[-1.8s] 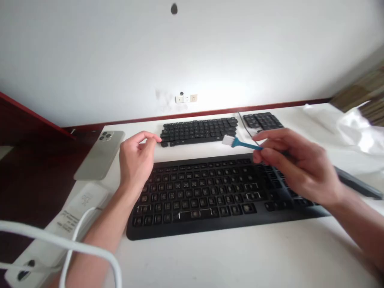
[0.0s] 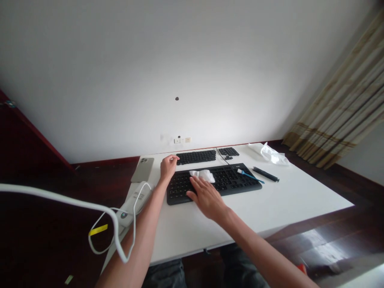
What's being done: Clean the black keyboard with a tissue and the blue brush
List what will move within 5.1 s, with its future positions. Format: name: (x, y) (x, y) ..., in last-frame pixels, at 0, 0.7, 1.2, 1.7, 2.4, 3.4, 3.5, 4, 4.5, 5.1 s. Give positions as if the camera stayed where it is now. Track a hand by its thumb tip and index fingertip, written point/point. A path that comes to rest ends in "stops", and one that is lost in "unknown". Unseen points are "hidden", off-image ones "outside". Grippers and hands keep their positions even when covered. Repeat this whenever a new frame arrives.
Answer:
white tissue: (203, 176) (188, 183) (208, 184) (211, 187) (217, 177) (196, 186) (201, 184) (224, 181) (190, 185) (190, 196)
right hand: (186, 192)/(189, 178) (187, 186)/(186, 178) (208, 181)/(206, 174) (204, 179)/(203, 181) (215, 167)/(216, 159) (175, 191)/(175, 176) (182, 189)/(181, 174) (204, 180)/(209, 167) (165, 193)/(171, 177) (169, 218)/(172, 192)

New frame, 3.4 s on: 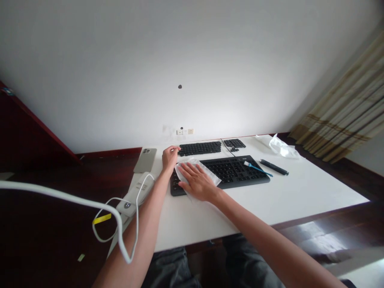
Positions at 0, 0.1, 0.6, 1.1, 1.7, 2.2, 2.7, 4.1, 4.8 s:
white tissue: (199, 178) (204, 176) (227, 173) (193, 177) (194, 188) (218, 183) (216, 169) (240, 169) (194, 176)
right hand: (178, 183)/(179, 168) (186, 181)/(185, 166) (208, 172)/(214, 159) (168, 185)/(175, 168) (172, 210)/(175, 183) (205, 199)/(203, 176) (199, 169)/(202, 157) (228, 174)/(225, 160) (172, 187)/(177, 168)

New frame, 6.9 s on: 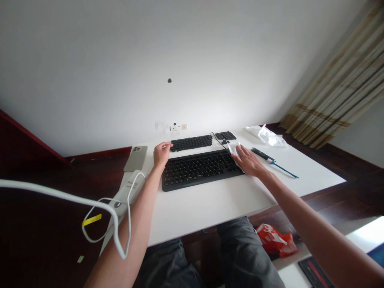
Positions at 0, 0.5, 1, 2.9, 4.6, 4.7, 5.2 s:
white tissue: (240, 155) (239, 158) (241, 158) (194, 167) (197, 166) (201, 166) (220, 163)
right hand: (233, 155)/(236, 145) (240, 148)/(234, 142) (225, 157)/(227, 147) (167, 179)/(176, 158) (176, 171)/(177, 159) (179, 170)/(181, 158) (201, 164)/(199, 154)

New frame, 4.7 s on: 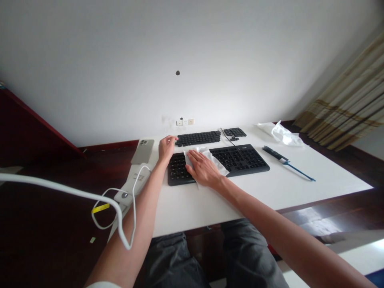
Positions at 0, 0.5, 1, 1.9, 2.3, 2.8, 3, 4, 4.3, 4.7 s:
white tissue: (208, 162) (228, 160) (250, 157) (256, 153) (251, 158) (235, 157) (228, 159) (189, 164) (190, 165) (189, 173)
left hand: (174, 139)/(178, 141) (177, 141)/(181, 143) (177, 141)/(181, 143) (177, 140)/(181, 143) (178, 140)/(181, 143) (178, 140)/(181, 143) (177, 140)/(180, 143) (160, 130)/(170, 136) (160, 129)/(169, 136) (167, 131)/(173, 138)
right hand: (185, 165)/(187, 153) (208, 160)/(206, 149) (233, 154)/(231, 146) (243, 153)/(242, 144) (228, 156)/(230, 145) (210, 158)/(214, 146) (201, 160)/(205, 147) (157, 179)/(166, 157) (158, 182)/(166, 161) (162, 197)/(167, 170)

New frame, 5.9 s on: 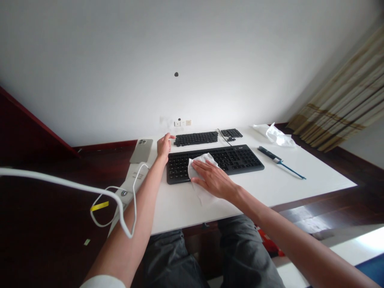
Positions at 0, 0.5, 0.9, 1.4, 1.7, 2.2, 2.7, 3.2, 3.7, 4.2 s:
blue brush with white bristles: (290, 170) (290, 170) (290, 170) (290, 170) (290, 170) (290, 170) (290, 170) (290, 170) (290, 170) (267, 142)
white tissue: (204, 173) (217, 173) (224, 170) (229, 171) (233, 170) (232, 147) (235, 153) (280, 144) (306, 156) (306, 156)
right hand: (191, 180)/(190, 164) (207, 177)/(203, 162) (218, 174)/(215, 160) (225, 173)/(220, 162) (234, 165)/(227, 162) (235, 151)/(228, 149) (231, 164)/(226, 159) (287, 140)/(285, 138) (288, 164)/(293, 163) (263, 144)/(263, 143)

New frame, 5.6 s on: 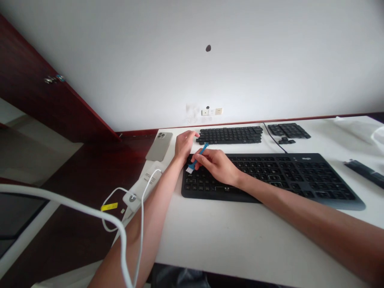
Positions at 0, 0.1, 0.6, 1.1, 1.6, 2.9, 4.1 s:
blue brush with white bristles: (197, 158) (198, 158) (198, 159) (198, 160) (198, 161) (197, 164) (197, 169)
right hand: (194, 154)/(193, 164) (193, 156)/(193, 165) (194, 159)/(193, 167) (194, 160)/(194, 169) (194, 162)/(195, 170) (194, 165)/(193, 170) (194, 170)/(192, 174)

